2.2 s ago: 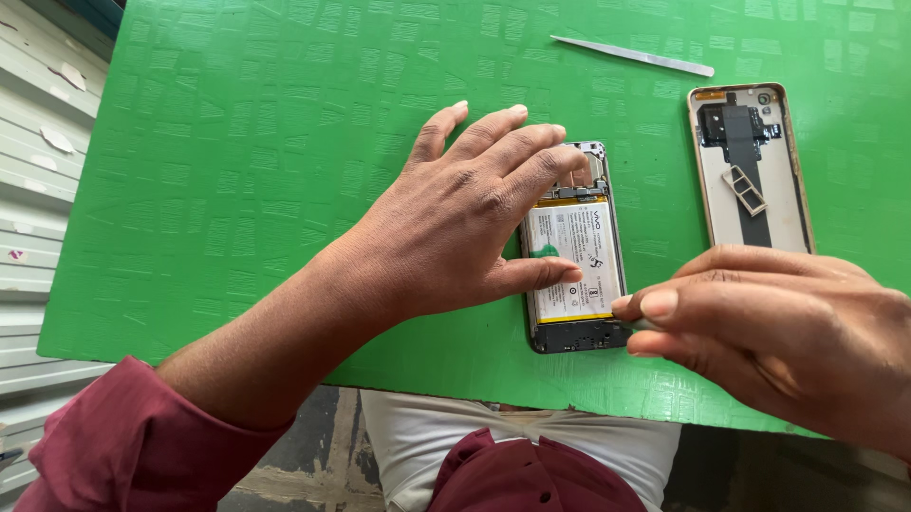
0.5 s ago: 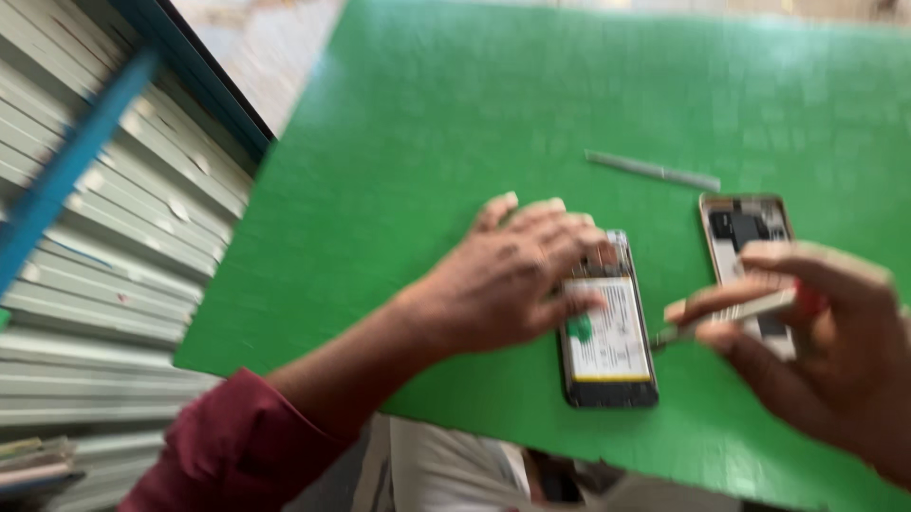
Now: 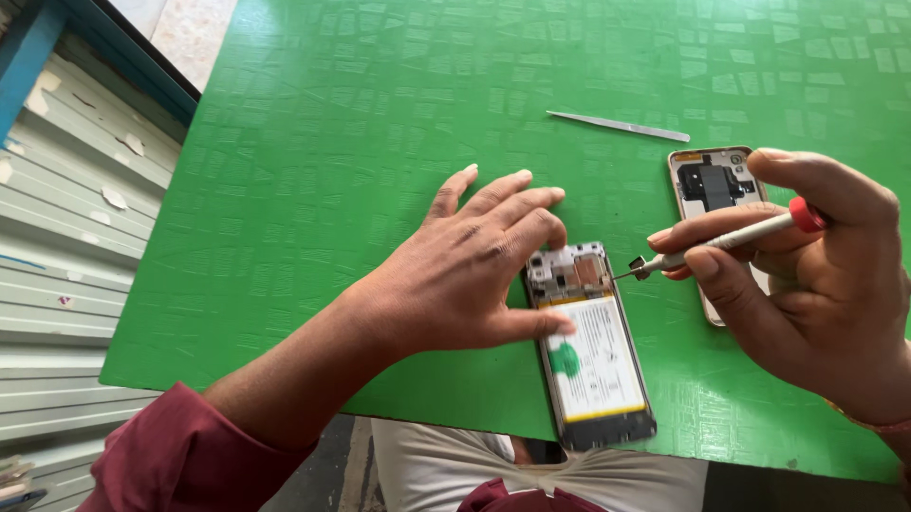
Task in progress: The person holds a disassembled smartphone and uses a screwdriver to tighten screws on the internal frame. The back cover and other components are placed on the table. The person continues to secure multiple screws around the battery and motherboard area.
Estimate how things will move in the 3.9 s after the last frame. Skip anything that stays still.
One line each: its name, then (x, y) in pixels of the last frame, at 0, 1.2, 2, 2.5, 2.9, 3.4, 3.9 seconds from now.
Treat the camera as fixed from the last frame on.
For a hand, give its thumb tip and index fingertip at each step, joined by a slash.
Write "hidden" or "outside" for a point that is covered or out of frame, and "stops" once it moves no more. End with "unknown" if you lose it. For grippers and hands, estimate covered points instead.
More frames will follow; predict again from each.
opened smartphone with exposed battery: (588, 348) (586, 373) stops
precision screwdriver with red cap: (729, 242) (672, 244) (667, 244) (672, 246) (673, 255) (704, 245) (686, 250)
left hand: (569, 334)/(546, 240) (568, 370)/(571, 259) (565, 369)/(573, 259) (566, 370)/(572, 260) (568, 367)/(574, 259) (581, 321)/(573, 263) (548, 260)/(550, 251)
right hand: (705, 258)/(767, 156) (644, 271)/(678, 184) (663, 264)/(664, 175) (656, 271)/(672, 188) (647, 298)/(671, 214) (700, 274)/(718, 186) (674, 268)/(693, 198)

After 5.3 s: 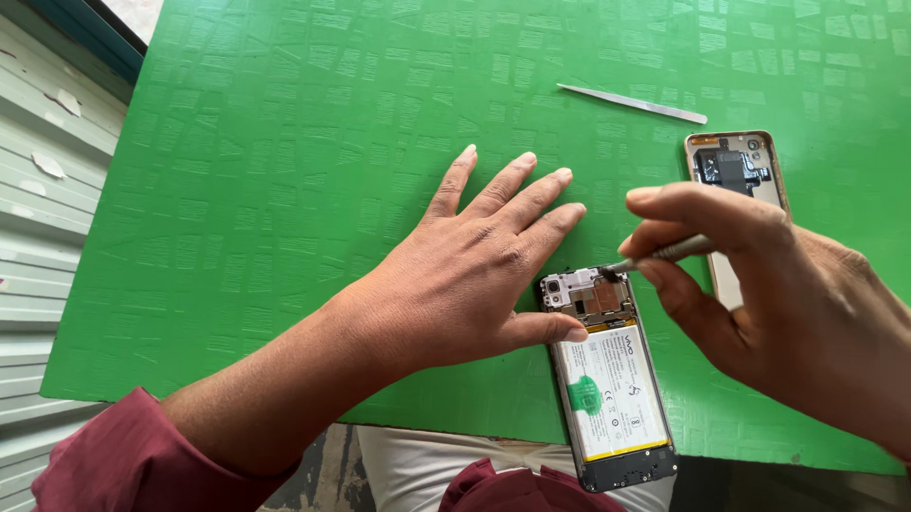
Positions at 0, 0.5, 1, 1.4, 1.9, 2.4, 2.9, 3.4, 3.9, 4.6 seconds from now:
opened smartphone with exposed battery: (605, 378) (620, 360) (616, 366) (620, 373) (614, 387) (612, 385) (612, 385) (612, 385) (610, 385) (617, 389)
precision screwdriver with red cap: (669, 253) (681, 244) (716, 248) (675, 257) (699, 262) (686, 255) (692, 255) (687, 255) (672, 271) (681, 269)
left hand: (584, 341)/(568, 201) (583, 328)/(564, 245) (576, 334)/(572, 244) (580, 338)/(571, 256) (565, 283)/(577, 252) (572, 281)/(570, 259) (564, 259)/(558, 248) (559, 268)/(555, 250) (563, 322)/(543, 270) (581, 342)/(573, 272)
right hand: (644, 278)/(661, 193) (647, 278)/(682, 207) (658, 300)/(655, 255) (659, 280)/(682, 210) (683, 278)/(702, 216) (677, 270)/(672, 231) (675, 263)/(708, 205) (661, 265)/(676, 220) (670, 284)/(695, 219) (633, 288)/(690, 204)

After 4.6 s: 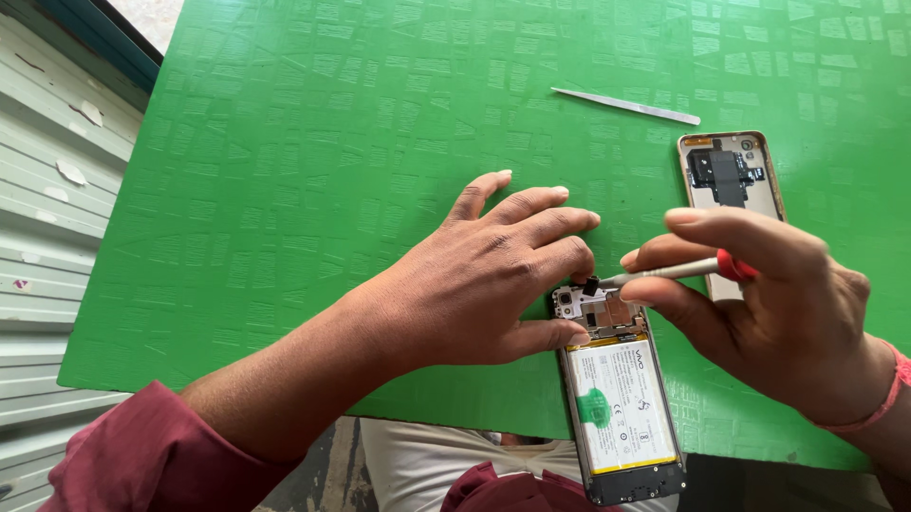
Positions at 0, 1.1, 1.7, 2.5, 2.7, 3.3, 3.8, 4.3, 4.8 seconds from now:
opened smartphone with exposed battery: (615, 390) (612, 392) (635, 378) (609, 363) (617, 371) (609, 389) stops
precision screwdriver with red cap: (675, 272) (654, 270) (656, 276) hidden hidden (650, 234) (647, 221) (651, 237) (651, 241)
left hand: (580, 344)/(572, 276) (578, 342)/(572, 274) (588, 339)/(589, 243) (559, 324)/(558, 268) (554, 308)/(572, 238) (561, 313)/(555, 262) (561, 274)/(557, 248) (532, 246)/(546, 231) (543, 352)/(571, 247)
right hand: (629, 291)/(682, 209) (631, 298)/(638, 217) (626, 310)/(649, 225) (616, 297)/(606, 196) (631, 322)/(624, 223) (634, 257)/(639, 168) (633, 248)/(650, 150) (627, 267)/(629, 172) (630, 270)/(626, 186)

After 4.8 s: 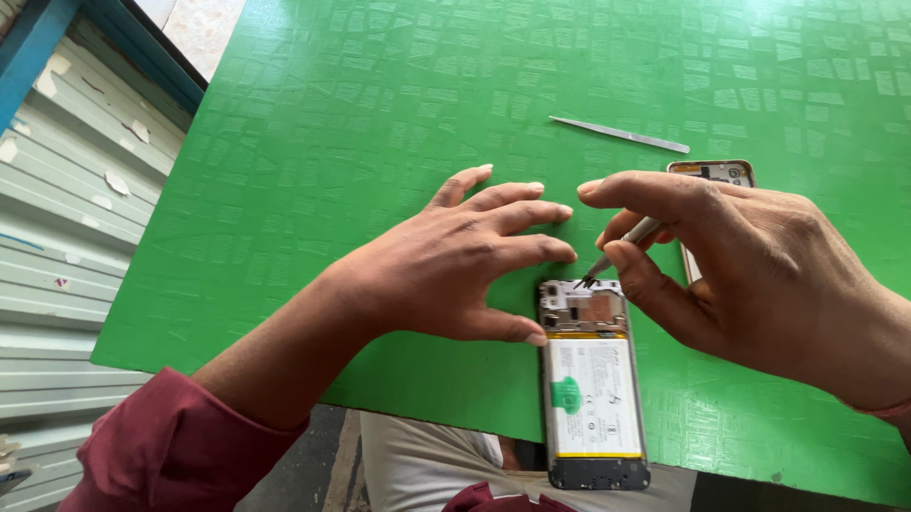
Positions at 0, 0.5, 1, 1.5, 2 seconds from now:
opened smartphone with exposed battery: (591, 384) (599, 379) (614, 377) (611, 376) (606, 372)
precision screwdriver with red cap: (631, 239) (653, 251) (657, 248) (651, 247) (645, 251)
left hand: (537, 348)/(566, 252) (552, 371)/(574, 259) (574, 388)/(588, 267) (585, 377)/(584, 264) (582, 373)/(583, 264)
right hand: (614, 267)/(605, 188) (634, 272)/(644, 189) (639, 268)/(654, 187) (620, 283)/(644, 179) (622, 282)/(629, 184)

